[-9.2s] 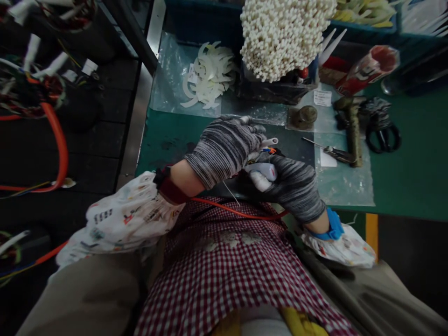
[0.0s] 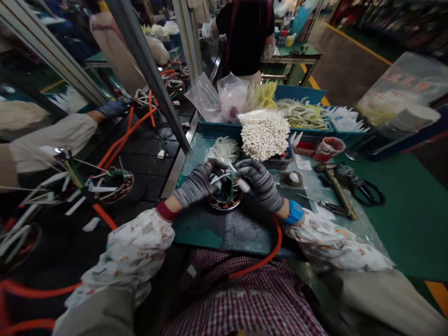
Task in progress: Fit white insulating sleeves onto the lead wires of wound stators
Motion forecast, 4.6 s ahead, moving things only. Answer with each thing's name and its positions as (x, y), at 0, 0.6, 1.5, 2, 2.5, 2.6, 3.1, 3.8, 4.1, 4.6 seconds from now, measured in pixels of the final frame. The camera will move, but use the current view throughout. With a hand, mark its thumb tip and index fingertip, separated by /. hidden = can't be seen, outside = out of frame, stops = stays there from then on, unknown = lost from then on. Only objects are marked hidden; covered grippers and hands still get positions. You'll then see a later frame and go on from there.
wound stator with orange cable: (225, 191) (230, 194) (223, 193) (224, 191) (224, 191) (227, 193) (228, 190) (221, 192) (222, 191) (230, 202)
curved white insulating strip: hidden hidden hidden hidden hidden (242, 182) (253, 183) hidden hidden hidden
left hand: (221, 182)/(224, 168) (249, 194)/(255, 190) (218, 170)/(221, 174) (207, 173)/(205, 173) unknown
right hand: (234, 180)/(231, 177) (256, 224)/(248, 210) (261, 178)/(256, 172) (244, 193)/(243, 183) (249, 187)/(243, 182) (248, 188)/(243, 179) (250, 183)/(245, 180) (233, 188)/(224, 182) (217, 203)/(213, 197) (233, 223)/(223, 220)

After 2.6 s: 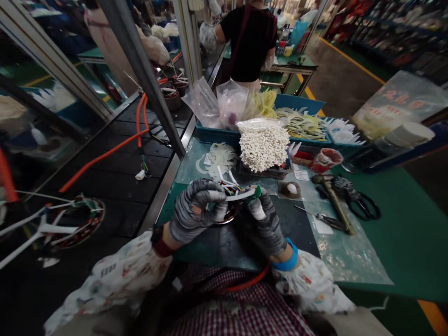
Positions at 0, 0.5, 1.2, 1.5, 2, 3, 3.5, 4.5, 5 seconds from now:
wound stator with orange cable: (223, 205) (225, 203) (217, 204) (217, 202) (225, 214) (228, 221) (226, 221) (237, 223) (237, 221)
curved white insulating strip: (240, 195) (251, 196) hidden hidden hidden hidden hidden hidden hidden
left hand: (220, 199)/(220, 198) (233, 203)/(241, 201) (218, 193)/(216, 185) (222, 197)/(221, 190) (227, 220)/(221, 195) (227, 254)/(222, 200) (225, 251)/(219, 201) (239, 250)/(226, 205) (241, 247)/(232, 206)
right hand: (245, 202)/(241, 191) (249, 196)/(242, 192) (230, 203)/(221, 194) (212, 214)/(207, 207) (228, 237)/(218, 233) (229, 243)/(215, 239) (229, 245)/(214, 244) (246, 232)/(242, 213) (244, 234)/(255, 199)

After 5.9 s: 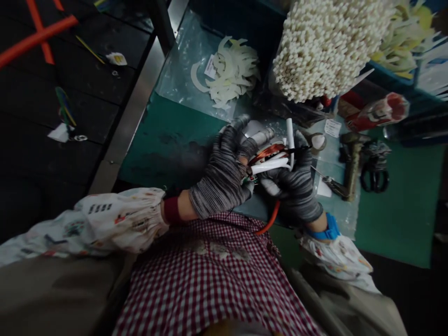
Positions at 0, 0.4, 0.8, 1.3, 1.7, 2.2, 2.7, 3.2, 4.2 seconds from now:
wound stator with orange cable: (262, 157) (257, 156) (219, 135) (220, 134) (222, 135) (221, 134) (220, 135) (219, 134) (217, 138)
white cable tie: hidden hidden hidden hidden (327, 106) (246, 162) (229, 131) (229, 142) (233, 137)
right hand: (258, 180)/(265, 160) (259, 174)/(258, 162) (231, 148)/(229, 135) (312, 108)/(331, 99) (340, 101)/(342, 103) (302, 168)/(305, 171) (228, 143)/(228, 137) (234, 144)/(230, 141) (233, 110)/(227, 105)

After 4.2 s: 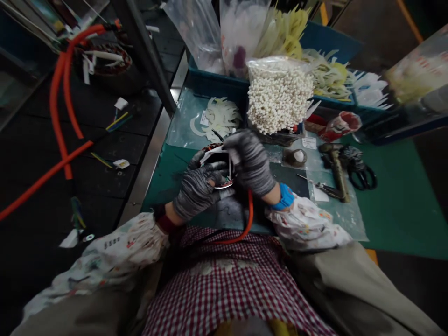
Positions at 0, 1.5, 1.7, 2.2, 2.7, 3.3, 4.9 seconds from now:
white cable tie: (230, 166) (232, 156) (234, 155) (237, 155) (237, 156) hidden (236, 153)
white cable tie: hidden hidden (250, 122) (243, 187) (233, 204) (219, 192) hidden
left hand: (227, 184)/(227, 180) (217, 191)/(219, 190) (221, 191)/(219, 189) (221, 190)/(218, 186) (218, 192)/(219, 187) (221, 191)/(220, 185) (213, 157)/(215, 151)
right hand: (226, 148)/(221, 144) (250, 114)/(252, 111) (249, 116)/(250, 116) (257, 193)/(257, 179) (260, 226)/(247, 236) (219, 169)/(216, 172) (301, 150)/(303, 149)

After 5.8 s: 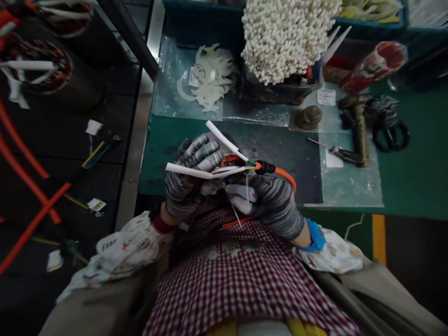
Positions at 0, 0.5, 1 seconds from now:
wound stator with orange cable: (225, 175) (243, 162) (251, 151)
white cable tie: (237, 216) (250, 200) (262, 189)
small white glue bottle: (240, 191) (266, 181) hidden
left hand: (217, 180)/(227, 154) (253, 152)/(257, 135) (272, 121)/(260, 123)
right hand: (230, 195)/(228, 188) (251, 181)/(255, 180) unknown

